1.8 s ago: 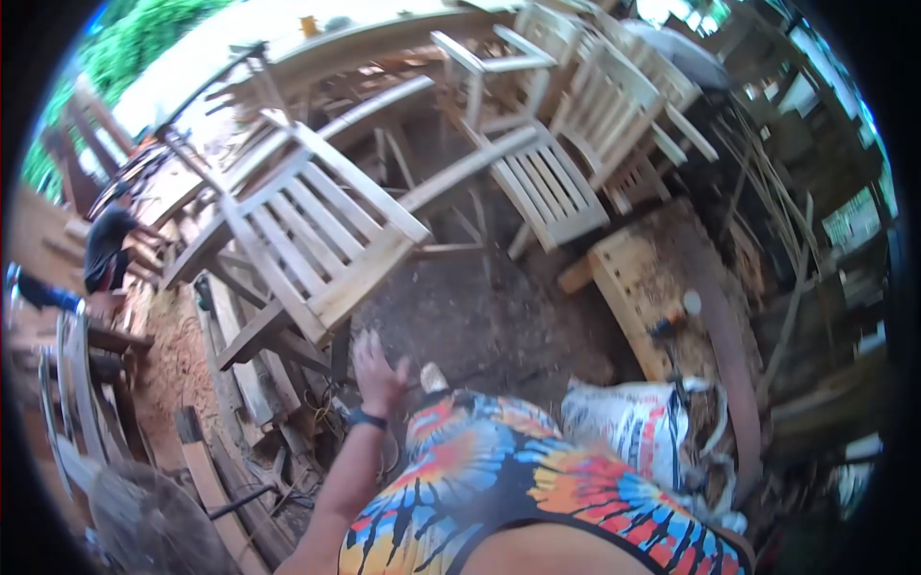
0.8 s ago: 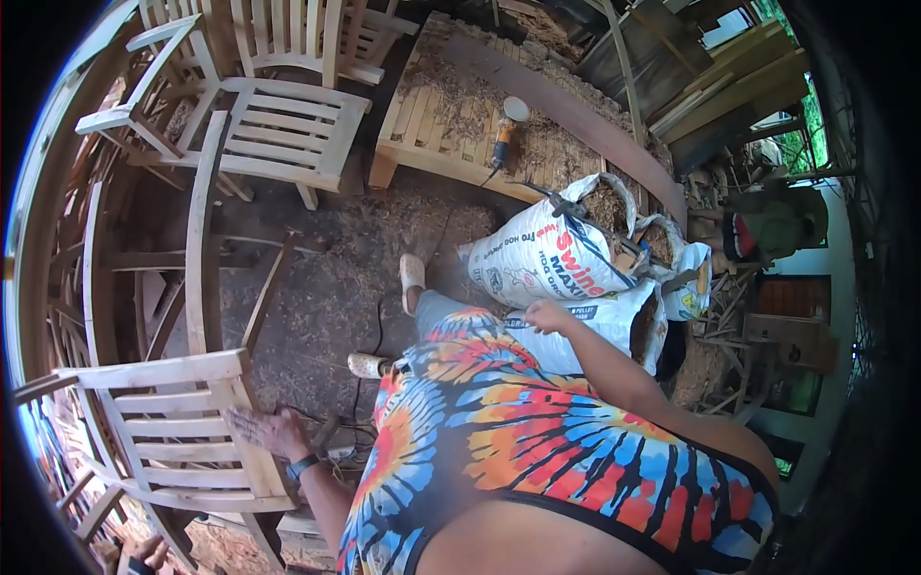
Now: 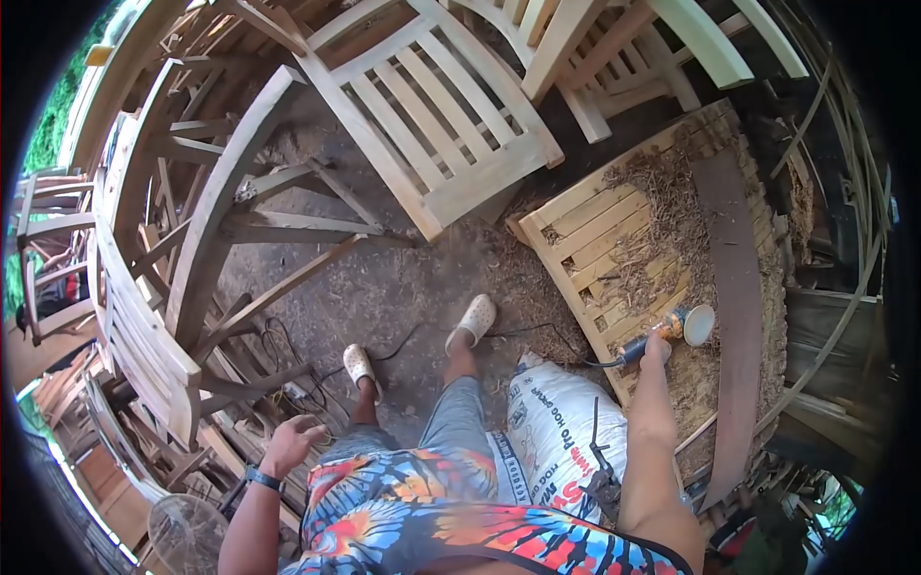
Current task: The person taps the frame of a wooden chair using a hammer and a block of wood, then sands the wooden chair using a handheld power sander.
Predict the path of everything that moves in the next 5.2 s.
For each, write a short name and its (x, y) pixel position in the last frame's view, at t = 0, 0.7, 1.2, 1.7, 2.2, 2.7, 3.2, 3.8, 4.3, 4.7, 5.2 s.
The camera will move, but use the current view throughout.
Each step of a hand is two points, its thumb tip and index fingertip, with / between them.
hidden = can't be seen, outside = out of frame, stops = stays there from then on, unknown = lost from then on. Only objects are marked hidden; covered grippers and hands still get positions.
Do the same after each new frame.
orange and black handheld power sander: (665, 332) (551, 321) (294, 432) (204, 450) (154, 448) (111, 394) (91, 320) (91, 279) (91, 285) (97, 305) (99, 338)
left hand: (317, 428)/(314, 419) (297, 463)/(292, 447) (270, 484)/(264, 454) (257, 484)/(256, 464) (215, 508)/(222, 477) (154, 457)/(152, 439) (92, 337)/(109, 319) (82, 285)/(90, 272) (83, 291)/(89, 277) (90, 308)/(96, 293) (99, 331)/(104, 323)
right hand: (645, 326)/(656, 340) (527, 327)/(550, 315) (309, 444)/(309, 420) (206, 465)/(211, 443) (161, 446)/(160, 414) (123, 382)/(129, 359) (97, 324)/(104, 309) (95, 290)/(97, 273) (95, 295)/(96, 279) (102, 312)/(103, 296) (104, 343)/(106, 330)

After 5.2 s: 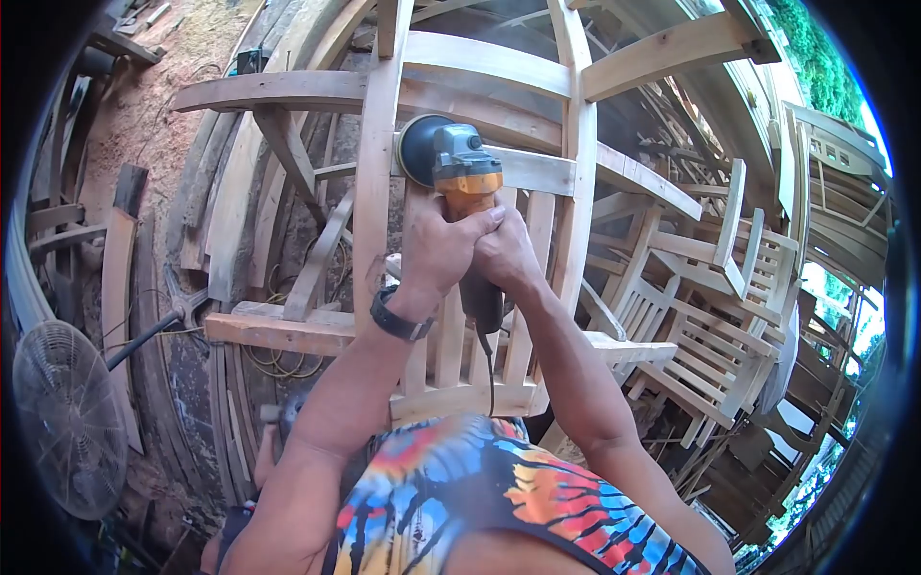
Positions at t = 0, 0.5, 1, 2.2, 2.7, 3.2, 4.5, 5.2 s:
orange and black handheld power sander: (466, 197) (587, 217) (478, 204) (543, 208) (498, 212) (603, 225) (570, 221) (606, 219)
left hand: (493, 208)/(477, 184) (601, 228)/(599, 216) (504, 214)/(496, 197) (561, 219)/(557, 203) (518, 223)/(505, 204) (615, 238)/(615, 225) (585, 230)/(586, 218) (614, 230)/(617, 218)
right hand: (461, 218)/(465, 194) (578, 237)/(587, 216) (472, 227)/(481, 200) (538, 227)/(546, 201) (490, 234)/(497, 209) (593, 243)/(603, 222) (563, 239)/(578, 221) (595, 238)/(606, 222)

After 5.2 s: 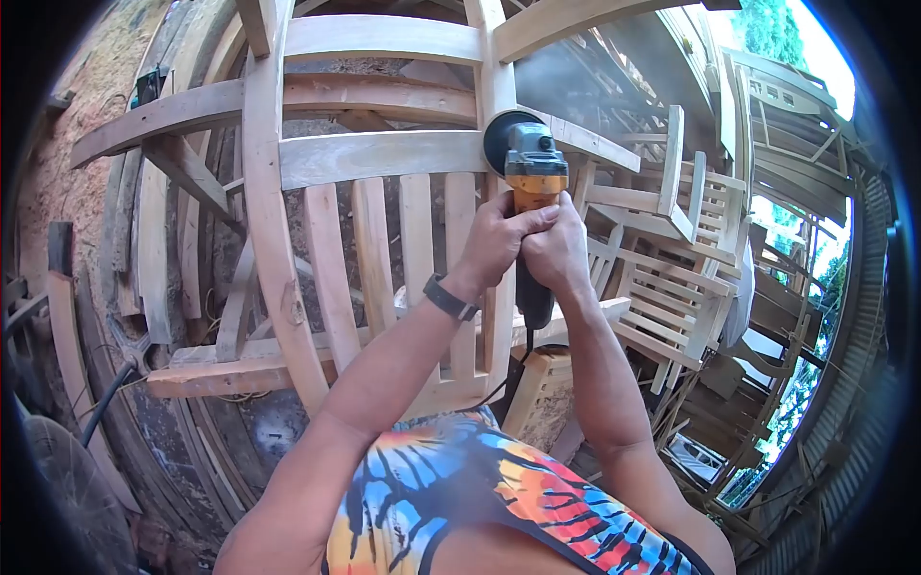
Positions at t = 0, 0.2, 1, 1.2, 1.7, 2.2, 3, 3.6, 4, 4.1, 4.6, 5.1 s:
orange and black handheld power sander: (534, 194) (501, 195) (476, 206) (539, 198) (398, 212) (366, 209) (377, 198) (380, 199) (483, 195) (456, 193) (379, 201) (372, 209)
left hand: (544, 206)/(547, 191) (517, 206)/(519, 190) (495, 216)/(495, 199) (550, 210)/(551, 198) (419, 219)/(412, 200) (392, 216)/(378, 199) (394, 199)/(375, 178) (401, 204)/(390, 186) (492, 203)/(493, 187) (471, 203)/(471, 187) (399, 202)/(391, 191) (387, 212)/(378, 192)
right hand: (523, 217)/(535, 197) (497, 218)/(510, 195) (477, 230)/(488, 202) (530, 219)/(541, 199) (392, 233)/(399, 200) (360, 234)/(364, 200) (364, 222)/(369, 192) (371, 224)/(375, 194) (472, 213)/(479, 185) (447, 210)/(451, 181) (367, 222)/(371, 194) (362, 233)/(365, 204)

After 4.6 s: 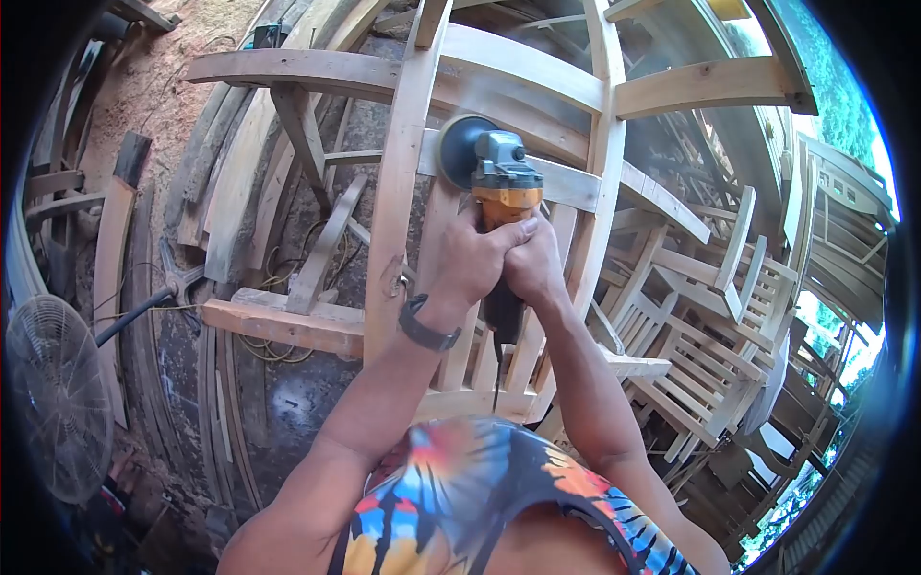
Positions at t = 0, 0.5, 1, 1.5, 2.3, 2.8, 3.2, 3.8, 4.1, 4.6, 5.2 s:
orange and black handheld power sander: (505, 210) (500, 214) (567, 232) (526, 216) (550, 224) (519, 207) (505, 204) (506, 213) (501, 213) (592, 234) (518, 209)
left hand: (528, 215)/(516, 204) (518, 220)/(509, 201) (579, 239)/(577, 226) (537, 225)/(528, 212) (566, 232)/(564, 222) (542, 213)/(538, 206) (528, 206)/(521, 196) (520, 214)/(500, 187) (518, 216)/(505, 190) (595, 240)/(598, 230) (533, 215)/(522, 209)
right hand: (490, 225)/(496, 202) (484, 232)/(489, 209) (557, 245)/(564, 224) (510, 232)/(516, 209) (542, 240)/(551, 221) (517, 219)/(524, 207) (493, 215)/(505, 197) (490, 234)/(491, 218) (487, 229)/(496, 206) (576, 247)/(593, 230) (501, 223)/(507, 205)

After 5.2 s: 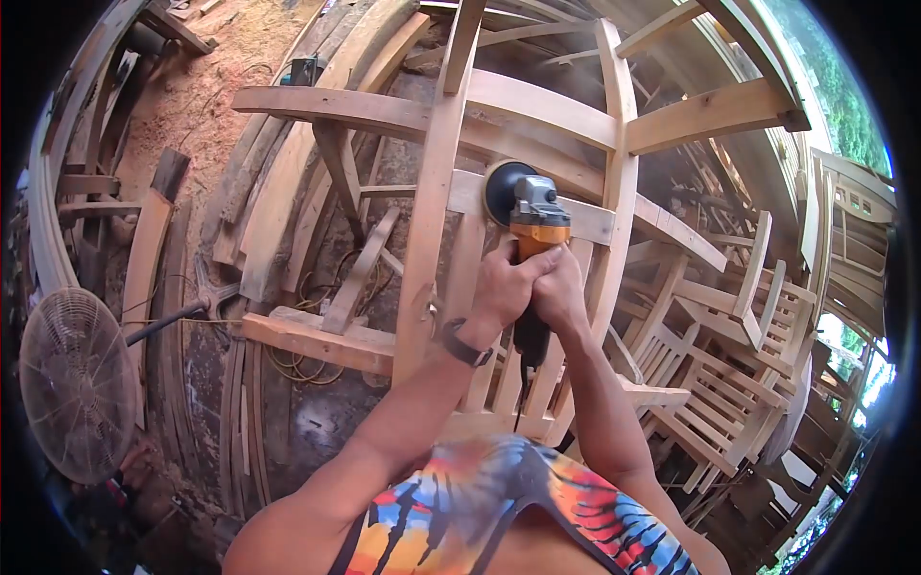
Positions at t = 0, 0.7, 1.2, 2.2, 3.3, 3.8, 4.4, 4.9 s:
orange and black handheld power sander: (537, 243) (546, 241) (522, 244) (568, 253) (629, 269) (640, 274) (617, 277) (571, 257)
left hand: (549, 248)/(541, 243) (558, 244)/(546, 241) (536, 245)/(529, 232) (583, 256)/(585, 247) (638, 273)/(641, 270) (647, 279)/(649, 277) (629, 282)/(633, 276) (586, 264)/(587, 255)
right hand: (521, 255)/(528, 239) (532, 254)/(534, 238) (508, 260)/(512, 241) (564, 262)/(573, 252) (622, 281)/(632, 273) (628, 284)/(638, 275) (611, 288)/(624, 279) (569, 269)/(582, 260)

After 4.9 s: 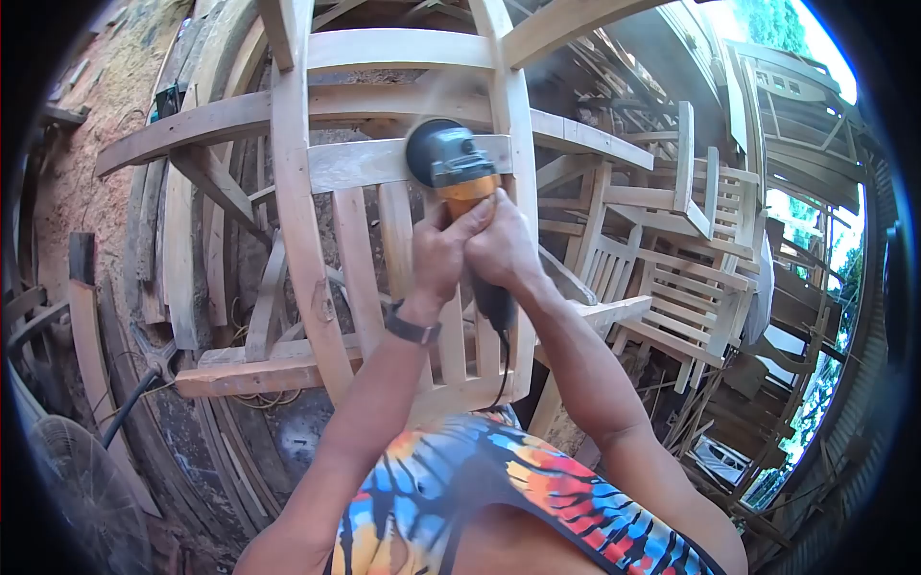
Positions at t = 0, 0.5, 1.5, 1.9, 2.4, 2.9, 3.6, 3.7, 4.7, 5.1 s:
orange and black handheld power sander: (466, 200) (572, 194) (548, 193) (547, 199) (549, 202) (516, 204) (550, 189) (547, 187) (534, 193) (529, 198)
left hand: (484, 203)/(484, 191) (582, 197)/(583, 192) (562, 196)/(564, 192) (557, 203)/(561, 194) (556, 207)/(560, 197) (530, 205)/(533, 198) (563, 191)/(566, 188) (558, 189)/(563, 187) (545, 195)/(550, 189) (537, 201)/(541, 192)
right hand: (468, 214)/(482, 198) (565, 208)/(572, 198) (546, 209)/(557, 195) (540, 214)/(553, 199) (544, 216)/(550, 206) (516, 218)/(530, 203) (549, 203)/(558, 189) (546, 203)/(557, 188) (529, 207)/(543, 192) (521, 214)/(533, 198)

